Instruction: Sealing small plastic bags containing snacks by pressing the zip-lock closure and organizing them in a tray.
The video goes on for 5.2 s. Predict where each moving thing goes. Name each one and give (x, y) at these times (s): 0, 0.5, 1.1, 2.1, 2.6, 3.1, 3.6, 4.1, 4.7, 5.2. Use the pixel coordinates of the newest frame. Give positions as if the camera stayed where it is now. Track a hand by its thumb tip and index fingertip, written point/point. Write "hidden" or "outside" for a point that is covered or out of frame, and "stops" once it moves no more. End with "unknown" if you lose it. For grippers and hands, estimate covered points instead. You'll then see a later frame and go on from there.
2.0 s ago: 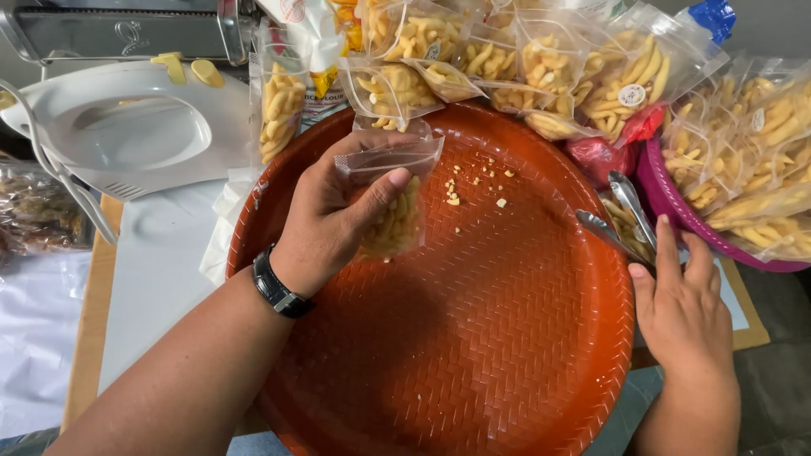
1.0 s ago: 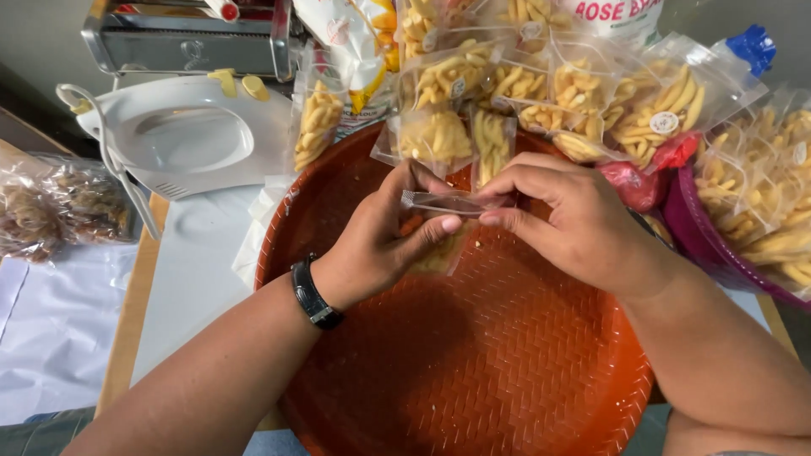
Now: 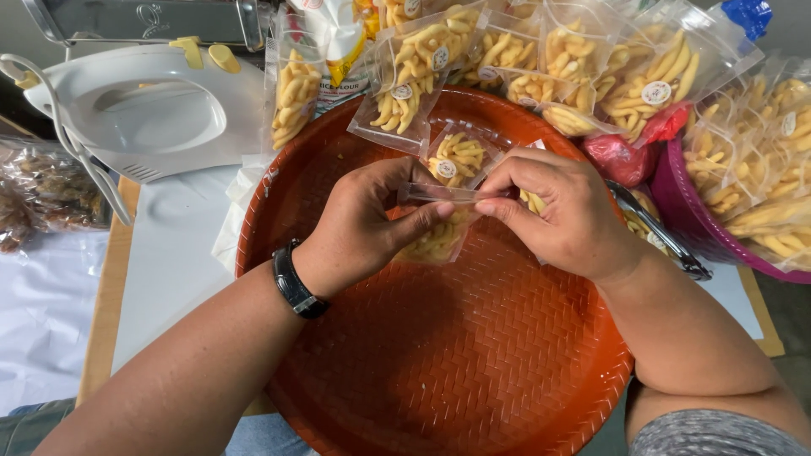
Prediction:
small clear zip bag of yellow snack sticks: (437, 225) (435, 224) (442, 228) (439, 223) (442, 233) (449, 243) (444, 233) (451, 235) (456, 212) (451, 215)
left hand: (449, 209)/(438, 204) (446, 207)/(437, 201) (454, 220)/(445, 208) (445, 209)/(433, 207) (455, 219)/(436, 213) (461, 232)/(456, 218) (449, 215)/(439, 211) (463, 229)/(455, 217) (451, 209)/(434, 201) (446, 207)/(426, 209)
right hand: (476, 202)/(484, 202) (467, 210)/(470, 199) (472, 207)/(476, 209) (470, 210)/(471, 201) (473, 206)/(475, 208) (470, 215)/(481, 220) (475, 208)/(476, 202) (487, 209)/(480, 213) (485, 194)/(490, 193) (483, 195)/(489, 199)

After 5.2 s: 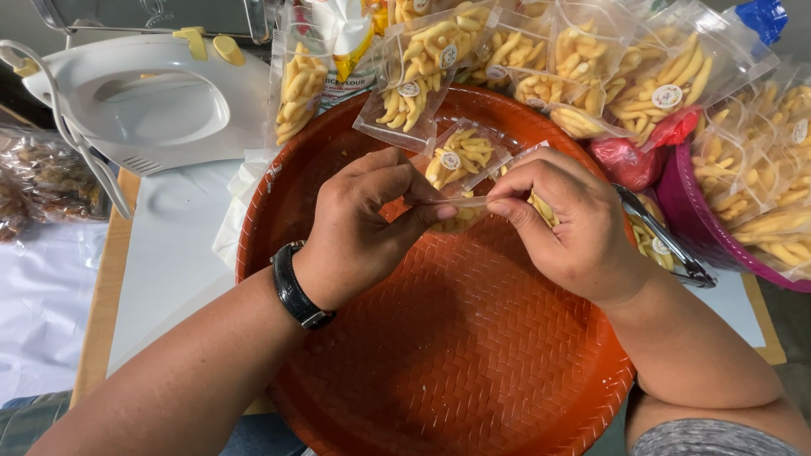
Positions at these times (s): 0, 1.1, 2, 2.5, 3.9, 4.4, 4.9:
small clear zip bag of yellow snack sticks: (457, 215) (463, 189) (467, 192) (469, 195) (428, 281) stops
left hand: (453, 207)/(432, 209) (465, 222)/(448, 171) (471, 234)/(458, 166) (448, 189)/(420, 200) (405, 197)/(409, 185) (400, 222)/(408, 208) (433, 226)/(447, 198)
right hand: (492, 196)/(497, 200) (514, 175)/(518, 170) (501, 189)/(509, 177) (504, 194)/(516, 180) (500, 195)/(483, 171) (500, 219)/(477, 223) (508, 228)/(463, 157)

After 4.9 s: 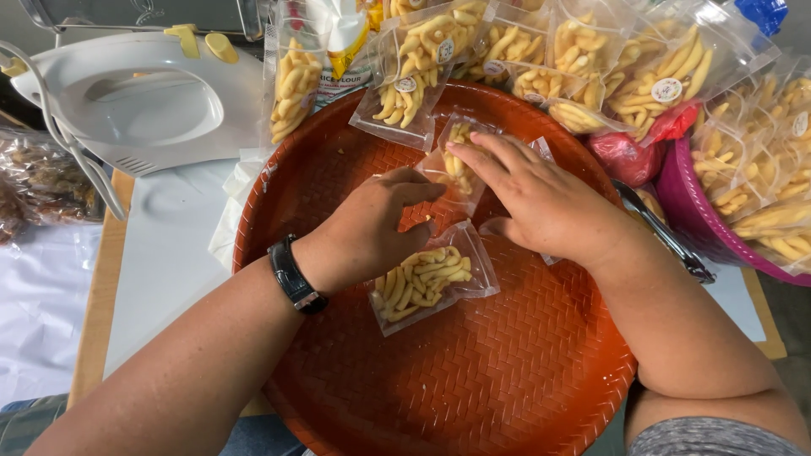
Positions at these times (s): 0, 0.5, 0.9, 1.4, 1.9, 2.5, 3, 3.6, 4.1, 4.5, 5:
small clear zip bag of yellow snack sticks with round sticker: (459, 165) (477, 160) (468, 156) (476, 181) (450, 216) (444, 231) (452, 236) (438, 227) (442, 233) (442, 233) (448, 242)
left hand: (431, 224)/(445, 196) (421, 204)/(442, 195) (410, 166)/(425, 150) (452, 205)/(434, 123) (456, 199)/(447, 182) (463, 225)/(460, 195) (467, 236)/(448, 214) (460, 212)/(459, 191) (460, 215)/(449, 207) (457, 214)/(451, 202) (465, 226)/(456, 213)
right hand: (507, 225)/(461, 154) (524, 213)/(468, 183) (502, 159)/(471, 148) (521, 172)/(485, 143) (491, 193)/(487, 135) (488, 207)/(506, 180) (545, 160)/(538, 164) (481, 204)/(477, 180) (484, 201)/(486, 199) (483, 202)/(483, 196) (483, 207)/(484, 207)

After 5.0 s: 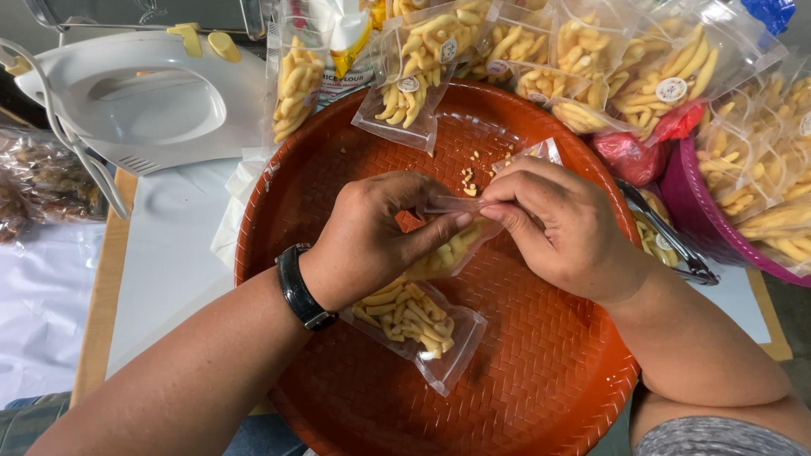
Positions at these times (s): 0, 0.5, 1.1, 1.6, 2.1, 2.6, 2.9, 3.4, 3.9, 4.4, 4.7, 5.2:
small clear zip bag of yellow snack sticks with round sticker: (450, 242) (449, 242) (455, 242) (452, 243) (456, 243) (455, 243) (470, 227) (468, 225) (474, 216) (468, 232) stops
small clear zip bag of yellow snack sticks: (587, 46) (587, 46) (587, 46) (587, 46) (587, 46) (587, 46) (587, 46) (587, 46) (587, 46) (587, 46) (587, 46) (666, 20)
left hand: (467, 226)/(458, 213) (467, 225)/(466, 211) (467, 227)/(466, 218) (462, 226)/(455, 221) (472, 230)/(473, 211) (466, 227)/(452, 224) (469, 232)/(455, 200) (469, 226)/(439, 211) (442, 196)/(439, 170) (437, 189)/(441, 179) (438, 190)/(443, 186) (439, 188)/(440, 178)
right hand: (486, 207)/(487, 207) (481, 211)/(484, 209) (487, 211)/(490, 215) (479, 217)/(482, 215) (489, 215)/(494, 216) (479, 222)/(485, 224) (502, 200)/(510, 203) (502, 191)/(507, 195) (506, 174)/(501, 183) (650, 74)/(724, 3) (609, 58)/(626, 39) (757, 57)/(754, 50)

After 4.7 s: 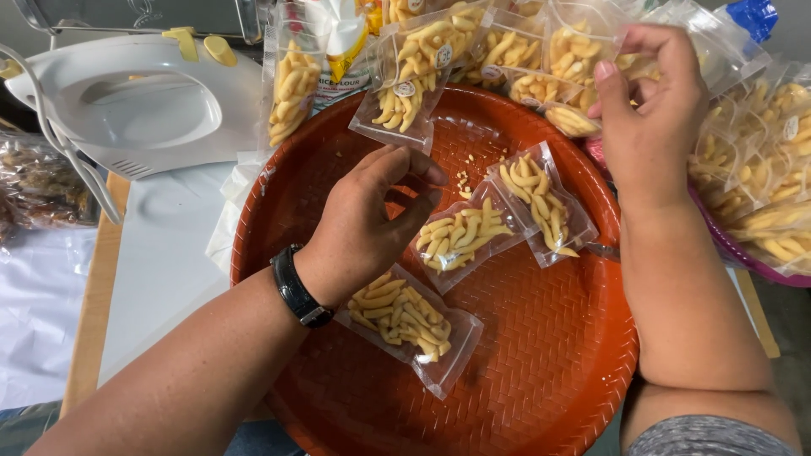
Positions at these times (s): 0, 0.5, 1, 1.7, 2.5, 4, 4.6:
small clear zip bag of yellow snack sticks: (577, 53) (657, 28) (452, 208) (453, 219) (454, 210) (447, 225) (452, 229)
left hand: (435, 194)/(440, 189) (436, 191)/(437, 181) (471, 238)/(467, 185) (472, 255)/(450, 218) (468, 239)/(452, 206) (476, 255)/(469, 195) (468, 230)/(450, 213)
right hand: (601, 64)/(617, 46) (743, 64)/(741, 58) (512, 196)/(526, 164) (477, 243)/(483, 214) (483, 235)/(501, 194) (493, 228)/(497, 216) (488, 221)/(500, 207)

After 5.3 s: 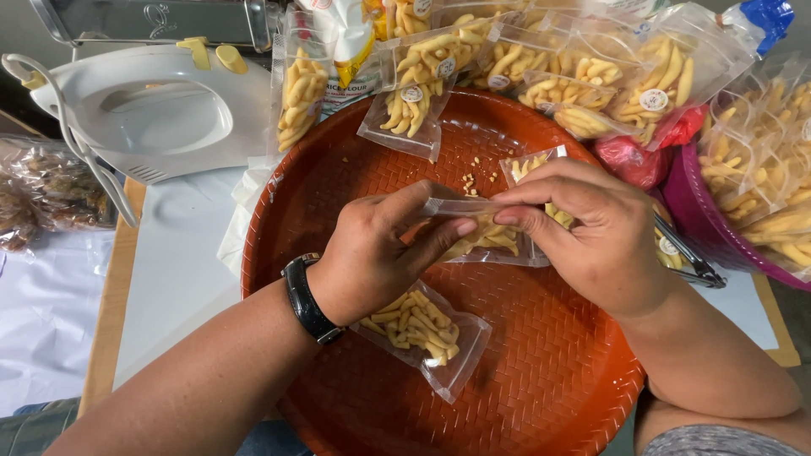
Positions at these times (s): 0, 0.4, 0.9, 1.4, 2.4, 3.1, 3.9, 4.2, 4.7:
small clear zip bag of yellow snack sticks with round sticker: (494, 243) (494, 243) (494, 243) (494, 243) (494, 243) (472, 228) (464, 214) (475, 211) (450, 207)
small clear zip bag of yellow snack sticks: (456, 229) (458, 247) (465, 257) (463, 249) (461, 268) (412, 245) (337, 230) hidden hidden
left hand: (470, 232)/(455, 213) (477, 239)/(474, 223) (478, 244)/(475, 226) (471, 239)/(468, 225) (465, 233)/(461, 239) (410, 204)/(450, 171) (480, 249)/(469, 169) (475, 241)/(473, 196) (452, 226)/(441, 163)
right hand: (493, 218)/(498, 197) (515, 207)/(507, 216) (501, 224)/(502, 228) (489, 235)/(497, 226) (508, 219)/(503, 228) (509, 251)/(495, 194) (504, 208)/(499, 156) (504, 215)/(517, 154) (561, 139)/(549, 114)

